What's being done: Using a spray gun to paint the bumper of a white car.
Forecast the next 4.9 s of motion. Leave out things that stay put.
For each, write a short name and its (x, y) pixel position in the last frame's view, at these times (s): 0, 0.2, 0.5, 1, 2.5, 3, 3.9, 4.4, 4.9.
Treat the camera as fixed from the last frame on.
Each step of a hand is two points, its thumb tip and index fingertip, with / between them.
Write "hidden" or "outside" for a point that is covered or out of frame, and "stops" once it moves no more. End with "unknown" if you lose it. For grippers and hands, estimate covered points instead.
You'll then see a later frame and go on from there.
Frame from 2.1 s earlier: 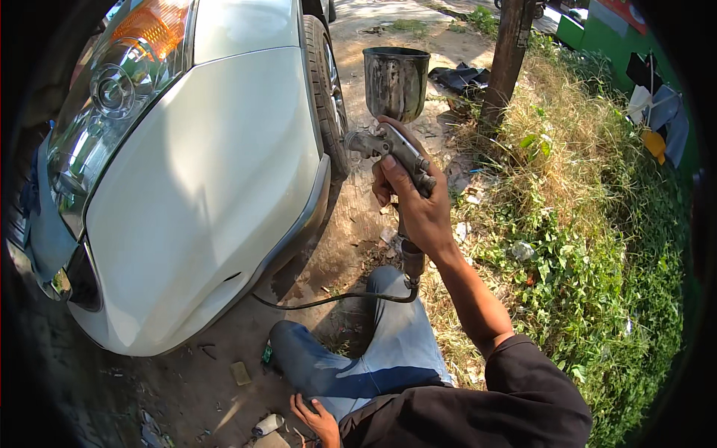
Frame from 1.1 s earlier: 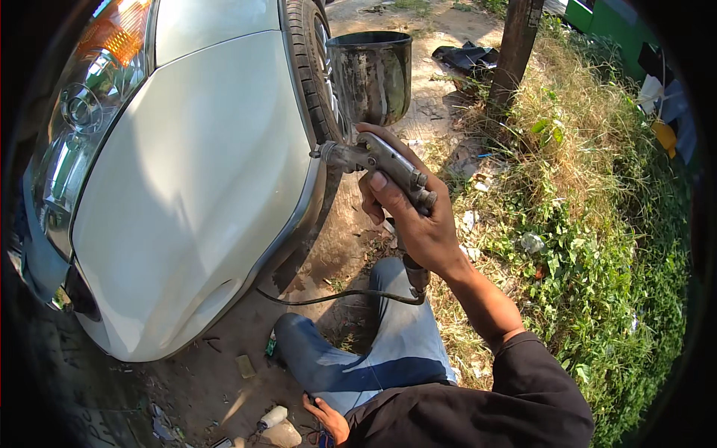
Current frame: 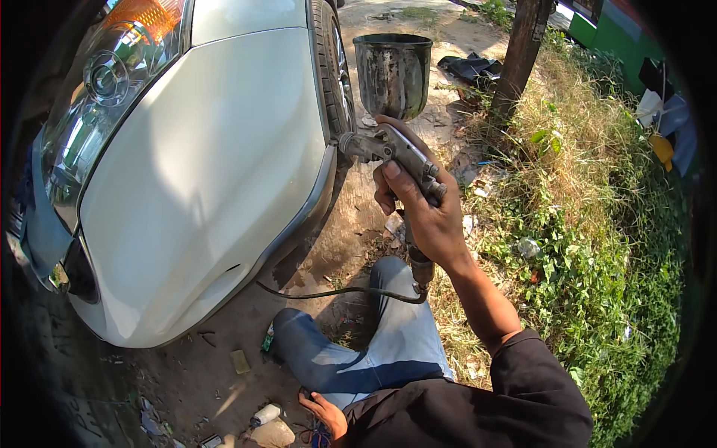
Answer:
metal spray gun with paint cup and air hose: (394, 140) (383, 179) (403, 131) (397, 190) (362, 244) (367, 213) (352, 245) (369, 217) (326, 265)
left hand: (313, 394)/(301, 392) (313, 397)/(300, 396) (311, 395)/(303, 392) (302, 390)/(296, 388) (301, 393)/(294, 391) stops
right hand: (386, 167)/(383, 121) (376, 208)/(371, 161) (394, 152)/(387, 116) (385, 215)/(389, 170) (353, 271)/(352, 228) (359, 236)/(356, 194) (346, 272)/(344, 229) (354, 242)/(352, 205) (326, 294)/(318, 250)

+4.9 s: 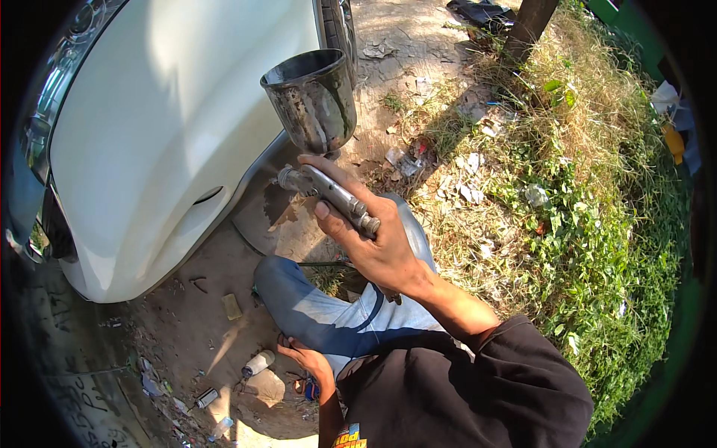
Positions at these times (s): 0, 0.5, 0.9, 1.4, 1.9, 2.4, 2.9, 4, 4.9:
metal spray gun with paint cup and air hose: (318, 177) (365, 137) (323, 175) (327, 184) (276, 220) (311, 180) (360, 132) (454, 189) (450, 192)
left hand: (289, 341)/(280, 341) (289, 340)/(283, 336) (293, 336)/(282, 336) (295, 333)/(284, 331) (296, 329)/(286, 328) (296, 327)/(287, 325) (296, 327)/(288, 325) (157, 202)/(82, 223) (155, 198)/(87, 213)
right hand: (317, 213)/(310, 158) (352, 163)/(355, 123) (314, 206)/(312, 161) (317, 216)/(318, 170) (270, 256)/(266, 204) (301, 213)/(309, 150) (351, 155)/(354, 164) (447, 219)/(458, 172) (446, 226)/(434, 205)

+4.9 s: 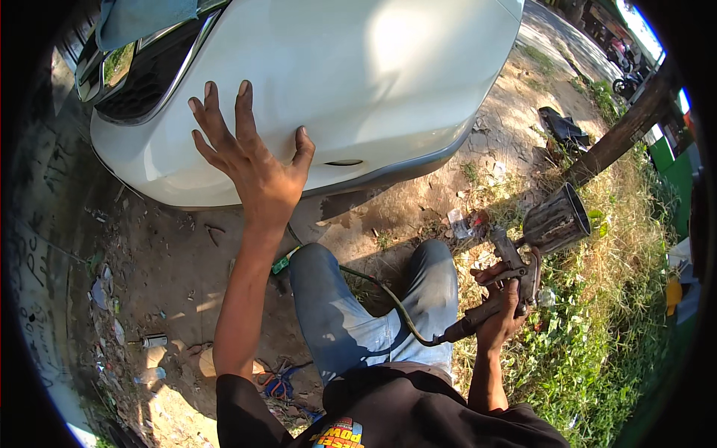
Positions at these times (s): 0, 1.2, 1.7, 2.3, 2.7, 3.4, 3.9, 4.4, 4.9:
metal spray gun with paint cup and air hose: (527, 260) (555, 211) (525, 203) (437, 214) (417, 216) (510, 200) (394, 211) (403, 209) (497, 188)
left hand: (303, 129)/(251, 81) (321, 313)/(301, 297) (319, 313)/(301, 296) (316, 311)/(300, 296) stops
right hand: (517, 282)/(509, 265) (548, 220)/(531, 221) (515, 219)/(499, 215) (419, 241)/(436, 193) (394, 250)/(408, 197) (500, 217)/(497, 195) (378, 243)/(394, 187) (382, 245)/(397, 189) (481, 204)/(498, 167)

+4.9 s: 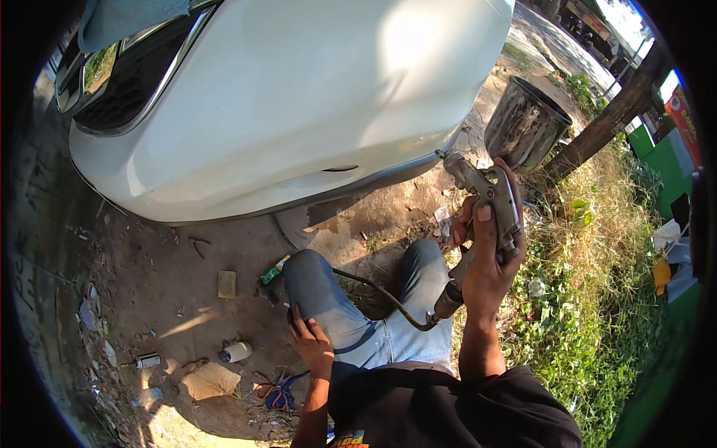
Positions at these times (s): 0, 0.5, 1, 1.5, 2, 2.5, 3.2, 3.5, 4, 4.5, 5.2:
metal spray gun with paint cup and air hose: (497, 188) (454, 201) (347, 227) (443, 203) (481, 200) (364, 234) (500, 199) (449, 214) (347, 235) (472, 210) (381, 194)
right hand: (483, 205)/(496, 168) (438, 224)/(452, 173) (335, 275)/(349, 202) (425, 232)/(436, 179) (468, 219)/(482, 177) (354, 275)/(358, 220) (482, 213)/(496, 182) (433, 237)/(444, 196) (339, 286)/(341, 225) (456, 230)/(468, 192) (374, 224)/(381, 171)

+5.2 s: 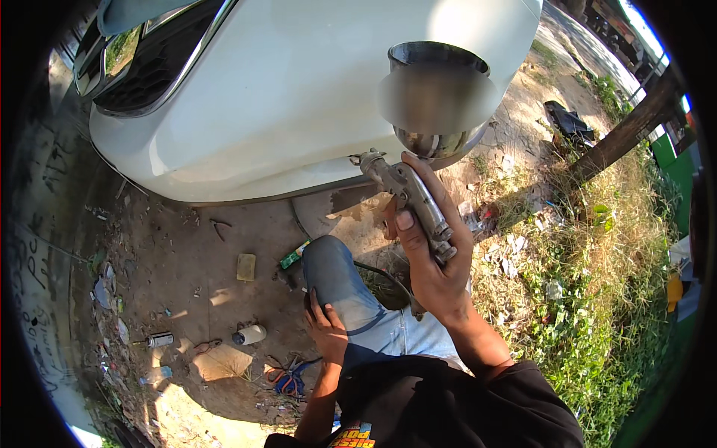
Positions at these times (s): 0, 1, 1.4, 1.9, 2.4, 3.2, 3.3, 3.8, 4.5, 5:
metal spray gun with paint cup and air hose: (410, 181) (439, 221) (525, 209) (434, 184) (403, 182) (431, 251) (451, 264) (466, 260) (541, 216) (520, 206)
left hand: (328, 306)/(313, 292) (367, 301)/(365, 285) (450, 285)/(460, 281) (404, 275)/(419, 265) (383, 274)/(399, 264) (364, 297)/(367, 285) (337, 301)/(329, 289) (309, 300)/(295, 296) (327, 294)/(308, 289) (323, 302)/(304, 294)
right hand: (401, 211)/(410, 158) (423, 249)/(439, 203) (513, 225)/(512, 207) (415, 212)/(427, 165) (376, 215)/(385, 168) (415, 281)/(426, 239) (436, 296)/(444, 253) (456, 291)/(458, 249) (535, 231)/(542, 202) (515, 222)/(526, 192)

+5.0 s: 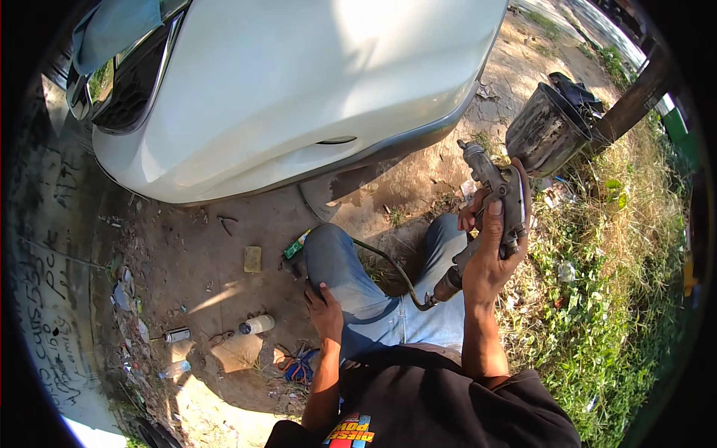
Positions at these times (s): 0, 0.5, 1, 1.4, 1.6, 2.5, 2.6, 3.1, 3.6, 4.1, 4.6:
metal spray gun with paint cup and air hose: (506, 181) (425, 194) (383, 200) (464, 194) (483, 187) (369, 226) (370, 227) (430, 206) (482, 198) (415, 206) (455, 196)
right hand: (499, 199)/(514, 165) (407, 219)/(425, 174) (365, 234)/(382, 182) (444, 216)/(462, 173) (469, 207)/(481, 171) (349, 256)/(367, 198) (351, 257)/(371, 197) (411, 231)/(435, 180) (463, 218)/(483, 177) (396, 236)/(414, 188) (438, 212)/(455, 177)

